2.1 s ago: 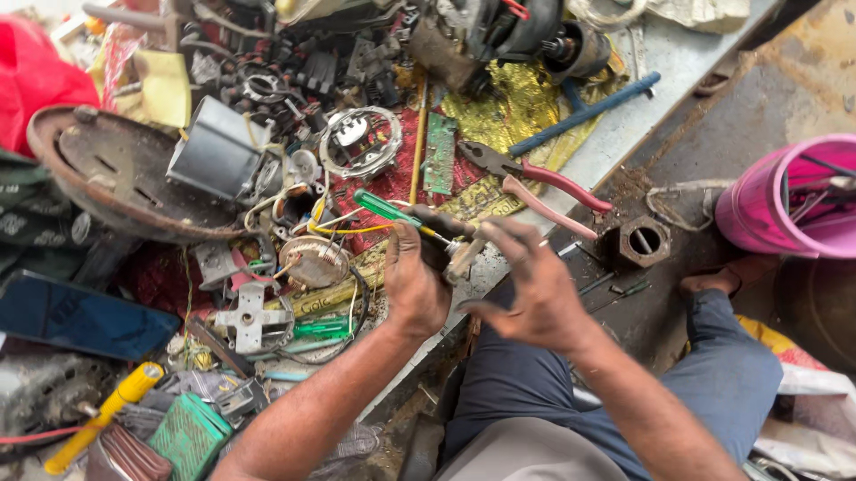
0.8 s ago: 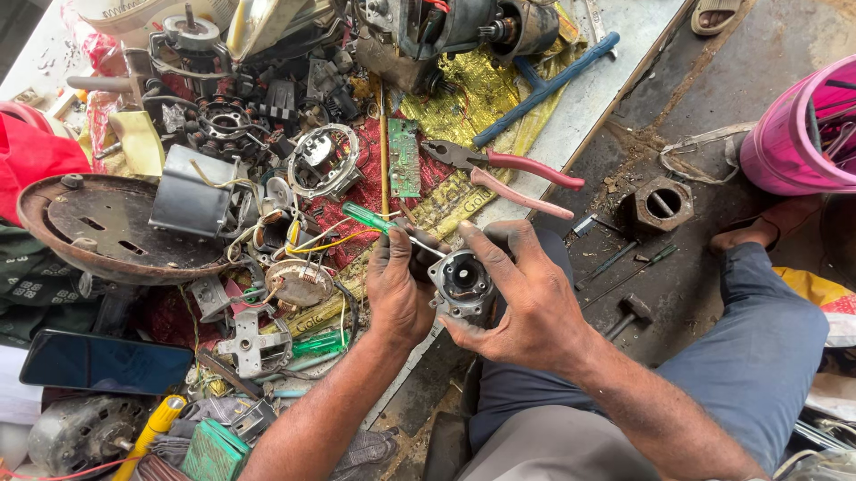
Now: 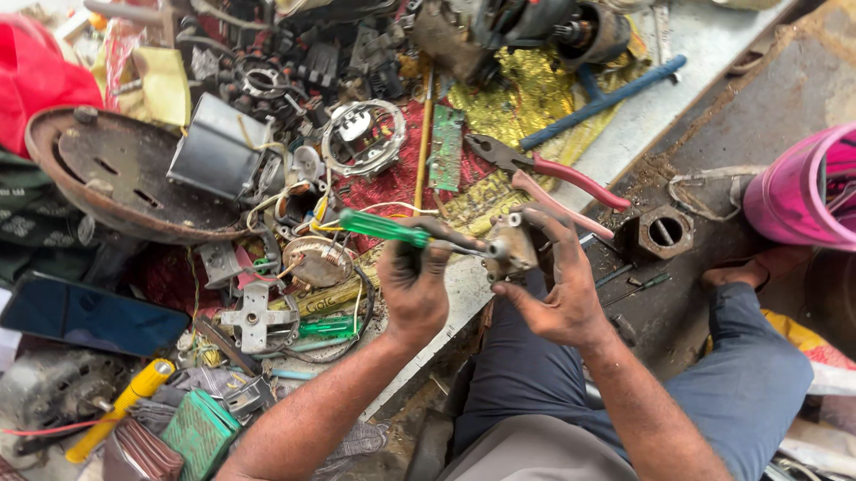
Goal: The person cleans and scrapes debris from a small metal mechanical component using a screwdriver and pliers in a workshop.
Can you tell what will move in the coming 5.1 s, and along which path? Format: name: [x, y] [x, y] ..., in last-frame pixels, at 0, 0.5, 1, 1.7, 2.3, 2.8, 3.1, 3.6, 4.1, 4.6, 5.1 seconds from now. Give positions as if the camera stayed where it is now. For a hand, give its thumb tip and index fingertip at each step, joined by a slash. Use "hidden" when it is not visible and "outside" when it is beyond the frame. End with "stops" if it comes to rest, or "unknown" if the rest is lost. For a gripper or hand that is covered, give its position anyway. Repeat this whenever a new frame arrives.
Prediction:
small metal housing: [510, 249] [478, 247] [475, 246] [475, 247] [480, 253] [478, 263] [467, 263] [467, 248] [469, 247] [482, 267] [480, 270]
short green-handled screwdriver: [407, 235] [427, 227] [442, 225] [442, 214] [448, 214] [446, 206] [440, 201] [440, 180] [444, 188] [462, 205] [461, 207]
red and pink handled pliers: [538, 175] [538, 175] [538, 175] [538, 175] [538, 175] [538, 175] [538, 175] [518, 150] [454, 126] [447, 79] [470, 36]
left hand: [443, 248]/[442, 233] [460, 238]/[429, 197] [470, 239]/[433, 185] [466, 231]/[458, 215] [472, 233]/[464, 221] [472, 233]/[460, 221] [467, 230]/[455, 218] [464, 213]/[444, 189] [462, 220]/[459, 210] [479, 236]/[465, 222] [485, 240]/[463, 229]
right hand: [494, 289]/[529, 213] [476, 275]/[492, 213] [473, 276]/[487, 215] [470, 276]/[486, 215] [475, 275]/[490, 216] [471, 290]/[494, 229] [481, 272]/[499, 217] [531, 181]/[531, 128] [495, 130]/[470, 89] [502, 119]/[459, 86] [542, 112]/[496, 95]

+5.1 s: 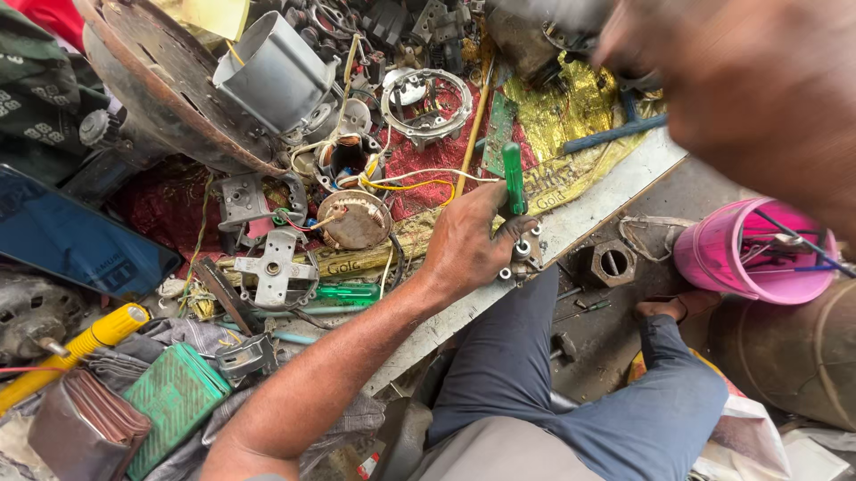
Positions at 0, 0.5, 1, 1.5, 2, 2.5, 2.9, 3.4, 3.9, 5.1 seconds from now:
small metal housing: [523, 253] [520, 244] [520, 247] [522, 249] [526, 247] [509, 249] [513, 257] [514, 261] [513, 264] [493, 239]
short green-handled screwdriver: [515, 187] [516, 195] [520, 198] [612, 182] [637, 293] [570, 323] [550, 288] [543, 282] [541, 284] [521, 323]
red and pink handled pliers: [582, 16] [644, 35] [559, 172] [576, 182] stops
left hand: [535, 224]/[511, 210] [528, 224]/[512, 203] [522, 227]/[515, 200] [534, 248]/[522, 217] [535, 255]/[525, 231] [473, 180]/[523, 210] [497, 201]/[535, 221] [516, 234]/[531, 230] [511, 231]/[531, 227] [477, 207]/[494, 199]
right hand: [650, 105]/[601, 80] [667, 79]/[664, 44] [555, 207]/[587, 155] [632, 173]/[659, 160] [664, 319]/[660, 314] [568, 335]/[575, 308] [565, 324]/[568, 297] [561, 325]/[561, 289] [559, 326]/[558, 291] [542, 334]/[519, 312]

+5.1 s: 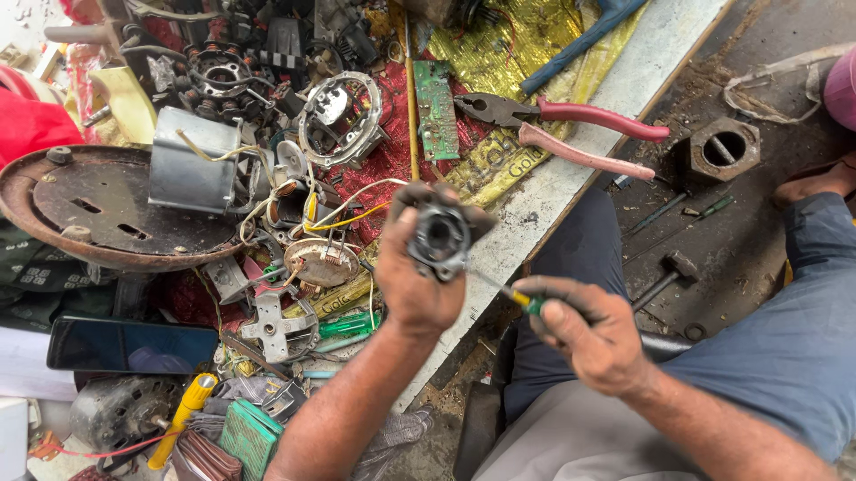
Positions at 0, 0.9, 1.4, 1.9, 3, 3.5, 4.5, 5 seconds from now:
small metal housing: [439, 238] [493, 241] [503, 242] [499, 246] [508, 241] hidden hidden hidden
short green-handled screwdriver: [524, 301] [585, 253] [559, 258] [513, 247] [547, 265] [529, 258] [531, 229] [532, 237]
left hand: [408, 211]/[426, 195] [515, 273]/[495, 200] [499, 278]/[512, 213] [516, 278]/[508, 210] [520, 258]/[510, 207] [500, 247]/[503, 196] [530, 241]/[520, 203] [512, 237]/[509, 215]
right hand: [548, 308]/[521, 288] [588, 269]/[628, 232] [561, 264]/[582, 234] [524, 259]/[502, 222] [538, 265]/[565, 279] [520, 249]/[549, 260] [479, 296]/[518, 249] [613, 221]/[633, 144]

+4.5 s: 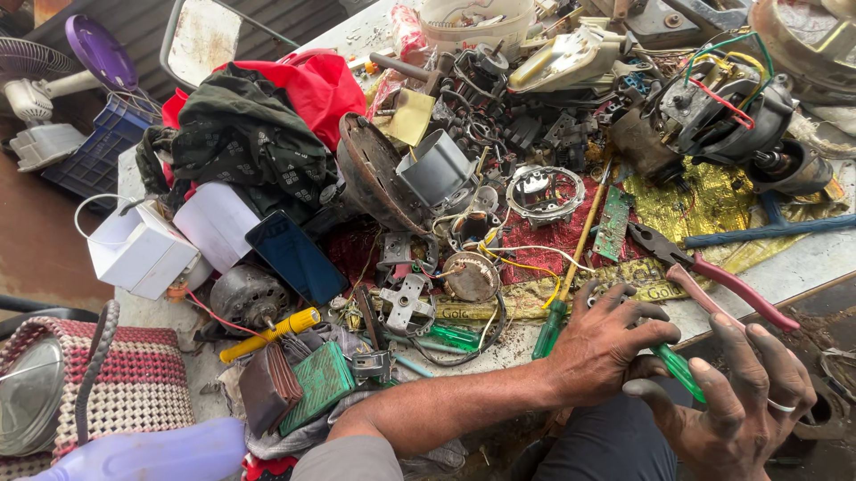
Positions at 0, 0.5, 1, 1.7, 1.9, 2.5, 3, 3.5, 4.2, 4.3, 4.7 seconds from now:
small metal housing: hidden hidden hidden hidden hidden hidden hidden [638, 331] [646, 352] [647, 356] [658, 354]
short green-handled screwdriver: [674, 365] [678, 369] [682, 355] [671, 356] [660, 344] [673, 347] [660, 323] [627, 291] [657, 365] [702, 368] [782, 376]
red and pink handled pliers: [697, 271] [697, 271] [702, 264] [758, 422] [730, 398] outside outside [754, 325] [711, 286] stops
left hand: [669, 374]/[673, 338] [656, 360]/[666, 341] [669, 358]/[669, 333] [657, 350]/[662, 328] [660, 348]/[663, 326] [667, 348]/[665, 323] [654, 329]/[657, 310] [632, 304]/[650, 299] [645, 362]/[655, 330] [651, 355]/[658, 328] [649, 346]/[664, 340]
right hand: [628, 383]/[695, 355] [798, 369]/[831, 323] [704, 302]/[726, 252] [725, 423]/[745, 403] [721, 415]/[738, 387] [702, 422]/[719, 384] [710, 427]/[737, 383] [740, 353]/[793, 319] [644, 367]/[656, 342] [699, 355]/[729, 337] [852, 342]/outside

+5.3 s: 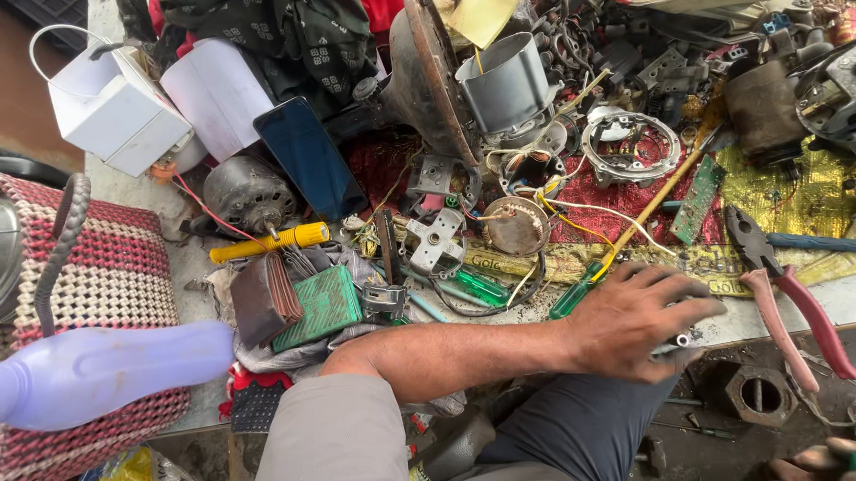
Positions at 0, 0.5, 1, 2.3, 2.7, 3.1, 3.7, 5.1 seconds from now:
short green-handled screwdriver: [782, 423] [783, 458] [737, 454] outside outside outside outside [746, 461]
left hand: [702, 355]/[727, 313] [664, 354]/[702, 307] [678, 377]/[710, 322] [659, 285]/[704, 339] [675, 305]/[708, 344] [675, 313]/[707, 337] [680, 322]/[694, 345] [667, 356]/[686, 304]
right hand: [835, 416]/[853, 405] [785, 477]/[803, 460] [738, 471]/[764, 465] outside outside outside outside [741, 472]/[785, 479]

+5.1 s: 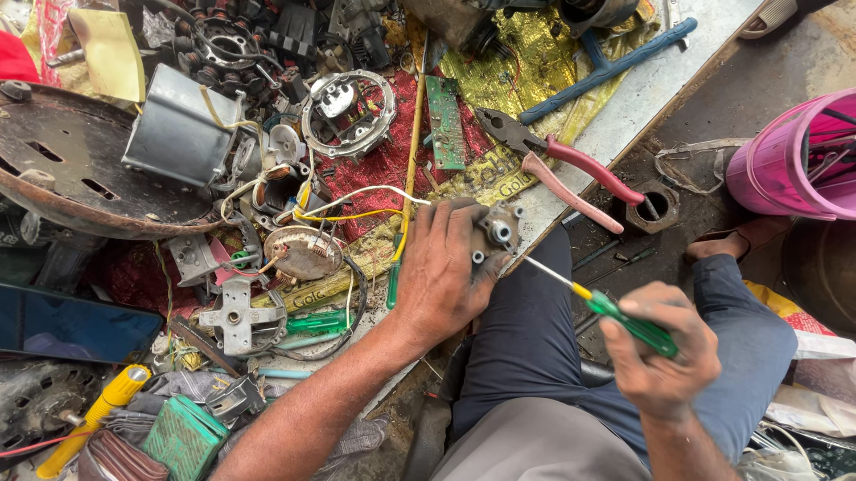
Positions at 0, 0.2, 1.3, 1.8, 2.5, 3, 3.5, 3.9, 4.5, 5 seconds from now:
small metal housing: [498, 232] [498, 233] [508, 233] [499, 236] [496, 227] [494, 252] hidden hidden hidden [500, 218]
short green-handled screwdriver: [601, 305] [588, 292] [544, 279] [536, 289] [533, 269] [529, 274] [518, 265] [514, 263] [503, 266] [501, 255]
left hand: [499, 261]/[480, 210] [501, 257]/[480, 204] [499, 260]/[505, 215] [499, 265]/[496, 215] [496, 257]/[490, 211] [505, 264]/[517, 216] [512, 266]/[525, 216] [506, 255]/[511, 228] [500, 257]/[514, 231] [497, 256]/[509, 236]
right hand: [603, 316]/[631, 300] [582, 307]/[611, 293] [539, 288]/[546, 265] [530, 289]/[539, 269] [523, 268]/[533, 255] [527, 272]/[528, 256] [512, 267]/[512, 248] [494, 270]/[503, 243] [509, 286]/[513, 279] [573, 192]/[581, 160]

